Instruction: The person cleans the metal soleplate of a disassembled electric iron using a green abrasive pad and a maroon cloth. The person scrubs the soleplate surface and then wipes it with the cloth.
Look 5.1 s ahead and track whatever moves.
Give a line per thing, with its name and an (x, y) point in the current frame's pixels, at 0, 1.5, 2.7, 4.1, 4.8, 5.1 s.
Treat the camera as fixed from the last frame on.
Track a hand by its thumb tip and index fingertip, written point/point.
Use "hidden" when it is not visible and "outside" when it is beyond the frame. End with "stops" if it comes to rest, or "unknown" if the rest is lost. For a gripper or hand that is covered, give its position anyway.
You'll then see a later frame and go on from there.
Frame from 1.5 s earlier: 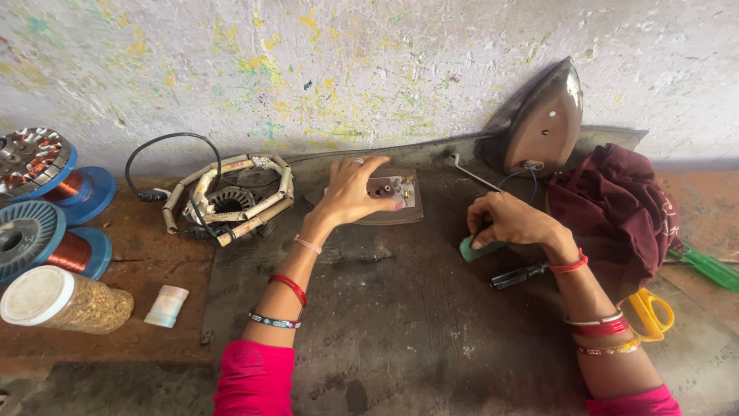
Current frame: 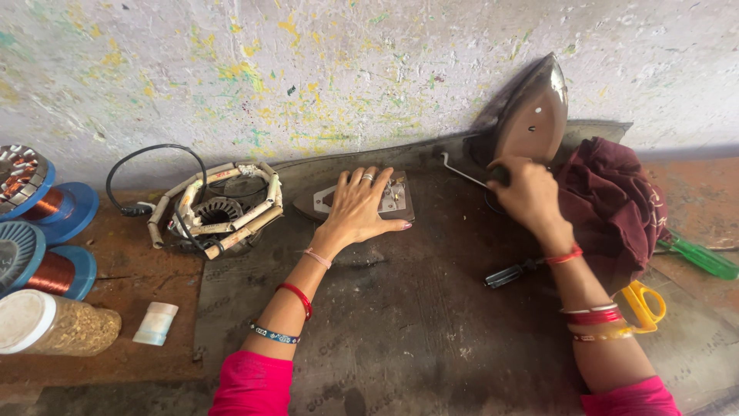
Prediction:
green abrasive pad: (499, 176) (561, 152) (544, 152) (537, 153) (444, 216) (439, 220)
metal iron cover shell: (532, 118) (532, 118) (507, 123) (446, 181) (441, 194) (445, 197)
bent metal socket wrench: (465, 176) (351, 137) (361, 165) (342, 174) stops
left hand: (406, 230)/(386, 169) (320, 154)/(319, 152) (353, 161)/(345, 154) (412, 184)/(413, 175) (417, 198)/(416, 191) (416, 206)/(415, 197)
right hand: (487, 184)/(494, 165) (545, 143)/(560, 125) (513, 149)/(534, 141) (516, 157)/(532, 140) (450, 199)/(454, 187) (436, 223)/(438, 205)

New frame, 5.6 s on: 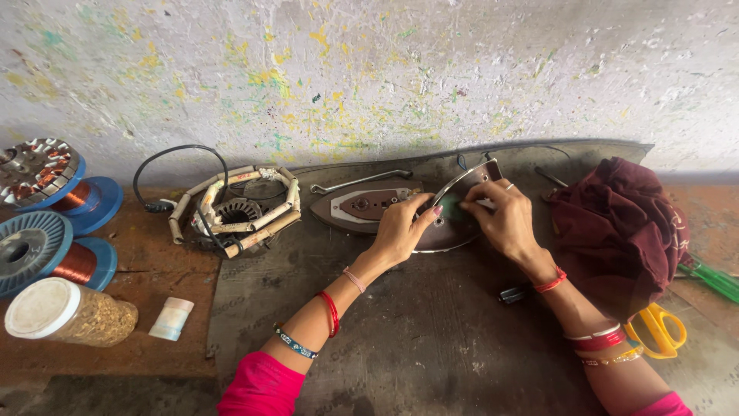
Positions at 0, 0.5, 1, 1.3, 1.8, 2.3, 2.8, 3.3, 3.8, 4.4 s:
green abrasive pad: (456, 208) (466, 195) (458, 195) (455, 200) (459, 191) (452, 193) (472, 179) (458, 196) hidden hidden
right hand: (466, 205)/(473, 198) (459, 210)/(465, 185) (458, 208)/(461, 191) (454, 216)/(457, 190) (478, 213)/(459, 195) (473, 215)/(450, 198) (477, 201)/(468, 184) (459, 213)/(452, 198) (468, 232)/(444, 215) (477, 220)/(456, 205)

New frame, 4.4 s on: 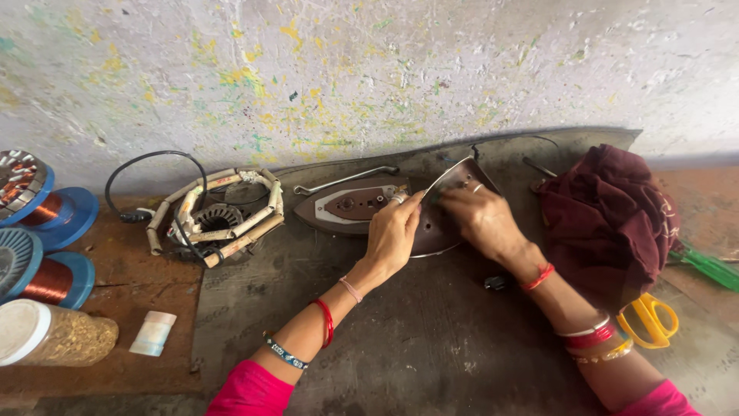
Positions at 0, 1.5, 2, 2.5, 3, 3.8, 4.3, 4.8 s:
green abrasive pad: hidden (477, 171) (466, 182) (484, 180) (469, 189) (445, 204) (456, 187) (433, 225)
right hand: (463, 219)/(441, 204) (486, 175)/(484, 165) (469, 186)/(474, 179) (479, 182)/(480, 170) (459, 197)/(451, 186) (441, 215)/(443, 195) (451, 206)/(455, 177) (446, 222)/(445, 214)

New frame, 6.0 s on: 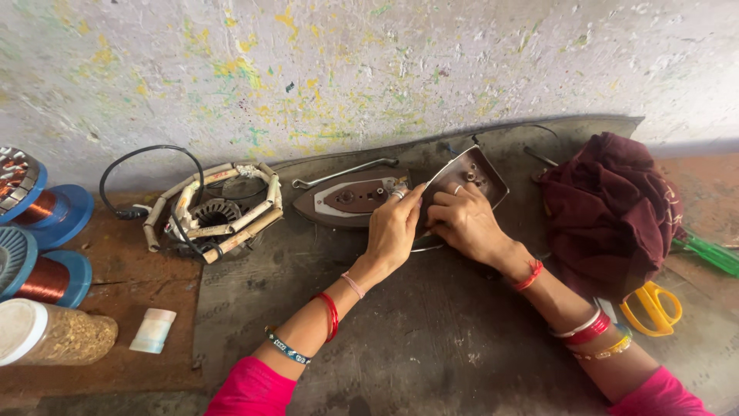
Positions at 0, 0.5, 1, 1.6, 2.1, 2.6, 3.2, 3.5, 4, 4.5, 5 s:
green abrasive pad: hidden hidden (466, 169) (444, 197) (449, 198) (455, 203) (441, 195) (437, 195) (463, 184) (452, 184) (441, 184)
right hand: (433, 230)/(437, 223) (436, 218)/(445, 212) (476, 177)/(483, 168) (453, 197)/(458, 179) (457, 193)/(459, 183) (460, 209)/(448, 188) (461, 216)/(439, 205) (457, 214)/(437, 202) (467, 191)/(459, 176) (468, 188)/(466, 172) (462, 206)/(443, 188)

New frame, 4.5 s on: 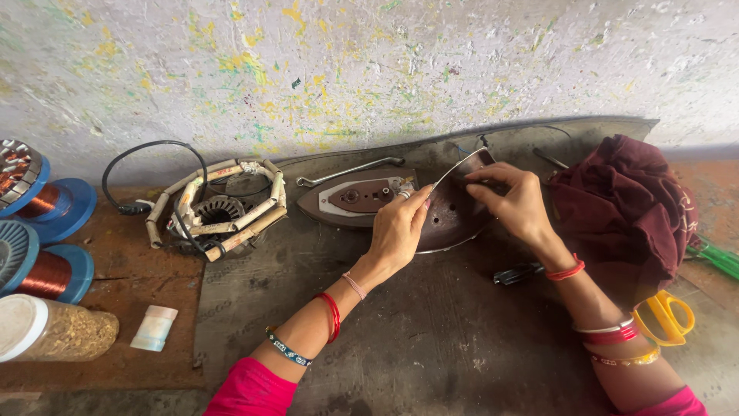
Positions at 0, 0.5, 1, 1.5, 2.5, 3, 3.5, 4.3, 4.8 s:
green abrasive pad: (458, 184) (448, 184) (462, 177) (456, 189) (457, 204) (449, 215) (439, 225) hidden hidden
right hand: (475, 189)/(473, 172) (468, 207)/(449, 188) (475, 211)/(453, 189) (478, 212)/(451, 199) (465, 214)/(464, 202) (455, 228)/(448, 207) (444, 228)/(453, 212) (442, 229)/(458, 218) (456, 221)/(472, 209)

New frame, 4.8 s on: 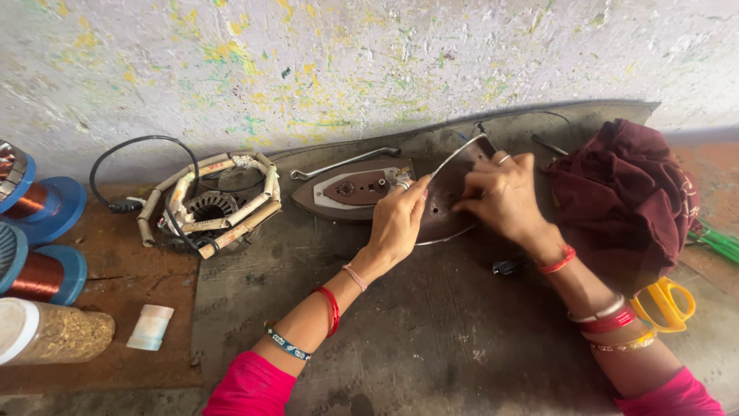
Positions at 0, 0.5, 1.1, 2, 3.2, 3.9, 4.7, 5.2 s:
green abrasive pad: hidden hidden hidden (444, 207) (528, 139) (502, 154) (464, 160) hidden
metal iron cover shell: (455, 192) (458, 192) (456, 196) (463, 189) (455, 173) (450, 172) (453, 203) (470, 208)
left hand: (422, 196)/(428, 176) (425, 195)/(429, 177) (424, 198)/(429, 179) (423, 197)/(428, 177) (428, 189)/(431, 194) (442, 207)/(439, 187) (452, 226)/(451, 205) (406, 245)/(397, 149)
right hand: (453, 214)/(470, 202) (439, 208)/(456, 199) (448, 194)/(465, 189) (447, 200)/(451, 184) (550, 140)/(536, 133) (487, 167)/(496, 131) (481, 179)/(471, 159) (496, 169)/(491, 154)

